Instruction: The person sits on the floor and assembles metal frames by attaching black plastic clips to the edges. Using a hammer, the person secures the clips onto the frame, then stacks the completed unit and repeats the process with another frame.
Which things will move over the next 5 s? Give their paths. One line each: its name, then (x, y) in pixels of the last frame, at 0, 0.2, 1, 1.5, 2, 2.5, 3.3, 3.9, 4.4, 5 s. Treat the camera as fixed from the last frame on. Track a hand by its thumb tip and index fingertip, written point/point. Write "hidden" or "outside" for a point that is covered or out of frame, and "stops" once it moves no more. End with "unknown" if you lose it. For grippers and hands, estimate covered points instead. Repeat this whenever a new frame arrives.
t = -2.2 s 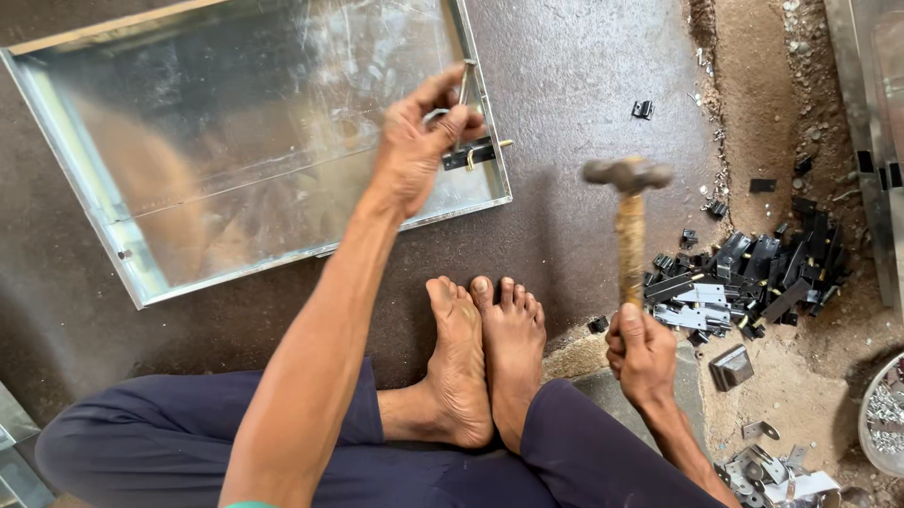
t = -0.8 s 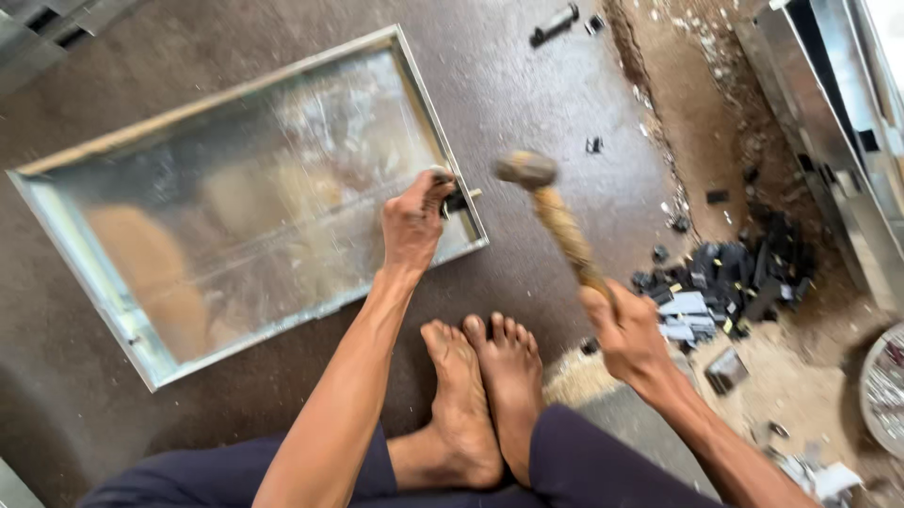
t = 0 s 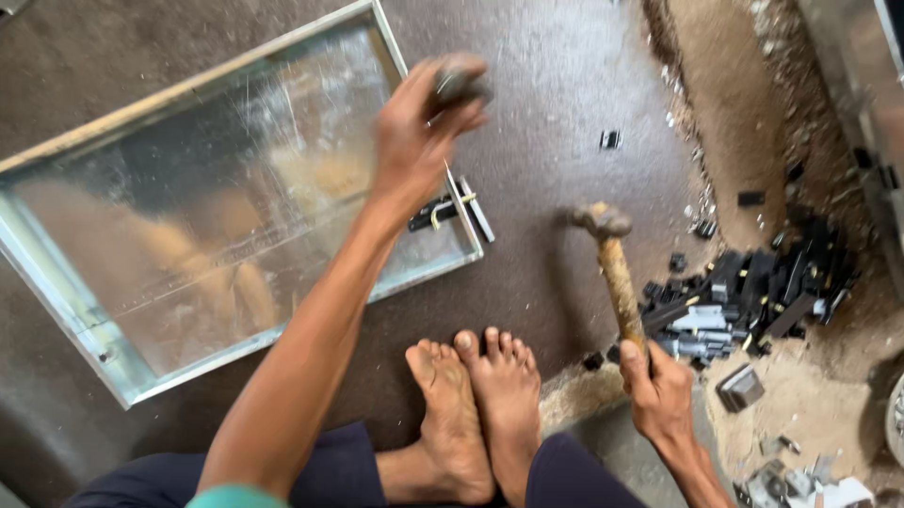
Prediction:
shallow sheet-metal tray frame: (226, 205) (226, 205) (226, 205) (226, 205) (226, 205) (226, 205) (221, 176) (264, 198) (243, 208) (252, 218)
wooden-handled ball-peen hammer: (619, 285) (594, 283) (555, 340) (561, 293) (547, 274) (569, 349) (640, 292) (640, 292) (640, 292) (640, 317)
thick dark cylindrical punch: (455, 87) (434, 192) (430, 204) (434, 204) (426, 181) (433, 223) (709, 256) stops
left hand: (480, 112)/(481, 78) (441, 193)/(447, 167) (428, 203)/(434, 183) (425, 199)/(438, 180) (436, 198)/(441, 175) (434, 225)/(436, 209) (475, 243)/(419, 166) (449, 281)/(422, 244) (438, 256)/(406, 249) (438, 277)/(425, 271)
right hand: (627, 347)/(624, 374) (610, 344)/(610, 370) (575, 390)/(578, 410) (604, 345)/(597, 366) (581, 336)/(573, 345) (587, 385)/(597, 393) (744, 134)/(758, 128) (621, 289)/(621, 273) (478, 250)/(494, 203) (643, 384)/(645, 368)

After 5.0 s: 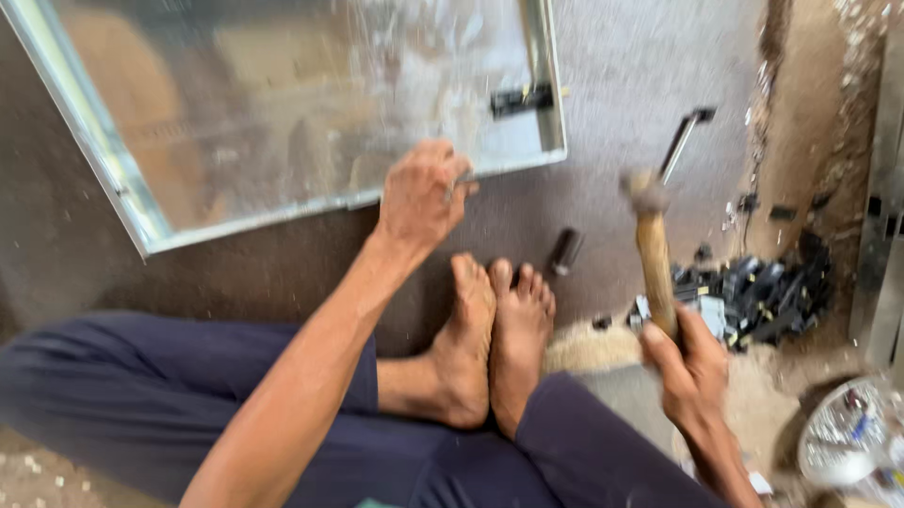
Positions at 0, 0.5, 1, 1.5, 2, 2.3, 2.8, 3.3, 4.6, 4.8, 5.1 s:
shallow sheet-metal tray frame: (297, 85) (284, 89) (283, 81) (291, 84) (276, 73) stops
wooden-handled ball-peen hammer: (654, 261) (553, 203) (584, 203) (574, 207) (627, 246) (694, 286) (633, 235) (572, 189) (618, 273) (632, 278) (633, 279)
thin steel punch: (678, 147) (678, 147) (678, 147) (678, 147) (678, 147) (612, 124) (502, 87) (503, 99) (600, 283) (611, 303) (611, 303)
left hand: (471, 189)/(460, 181) (470, 188)/(463, 177) (469, 189)/(465, 173) (472, 189)/(465, 175) (504, 183)/(495, 149) (685, 148)/(673, 129) (493, 92)/(509, 80) (489, 101)/(506, 93) (493, 130)/(481, 97) (510, 109)/(474, 87) (508, 97)/(474, 93)
right hand: (642, 323)/(644, 311) (572, 264)/(572, 283) (587, 269)/(585, 288) (581, 263)/(578, 286) (625, 301)/(612, 323) (660, 345)/(633, 355) (633, 302)/(616, 327) (599, 256)/(593, 293) (617, 321)/(609, 337) (633, 337)/(636, 348) (636, 317)/(657, 307)

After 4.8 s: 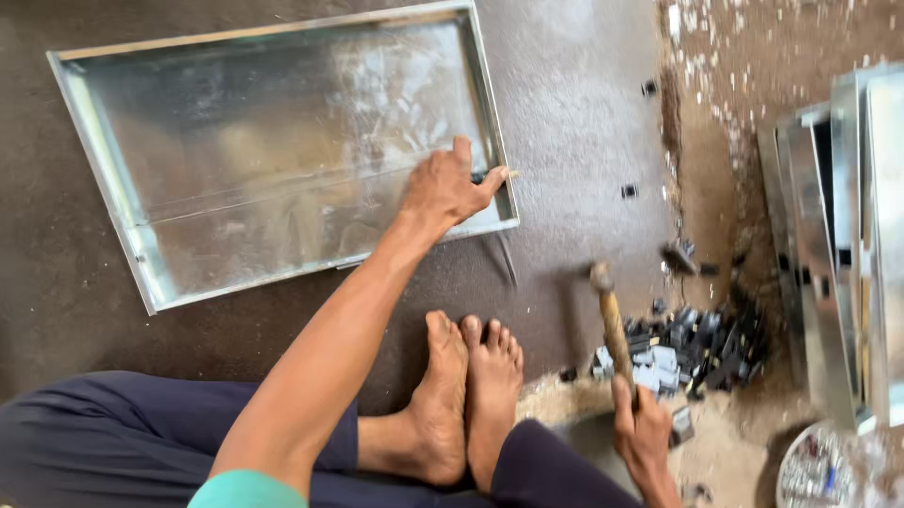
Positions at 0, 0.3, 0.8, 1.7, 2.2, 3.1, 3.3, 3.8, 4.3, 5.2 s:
shallow sheet-metal tray frame: (290, 155) (290, 155) (290, 155) (306, 130) (350, 137) (309, 205) (309, 212) (291, 206) stops
wooden-handled ball-peen hammer: (614, 332) (614, 331) (616, 306) (605, 274) (633, 322) stops
black latch clip with brass pin: hidden hidden hidden hidden hidden hidden hidden (460, 196) (433, 149) (475, 136)
left hand: (499, 184)/(469, 168) (497, 175)/(469, 172) (474, 198)/(441, 189) (464, 186)/(447, 189) (458, 44)/(387, 13) (427, 308)/(399, 295) (411, 326)/(384, 309) (477, 211)/(461, 176) (433, 165)/(431, 131) (459, 149)/(457, 133)
right hand: (619, 385)/(624, 398) (619, 364)/(638, 355) (619, 336)/(638, 326) (608, 319)/(627, 296) (494, 239)/(505, 191) (715, 328)/(736, 317) (753, 351)/(766, 337) (657, 245)/(663, 238) (696, 192)/(699, 192) (510, 124)/(518, 111)

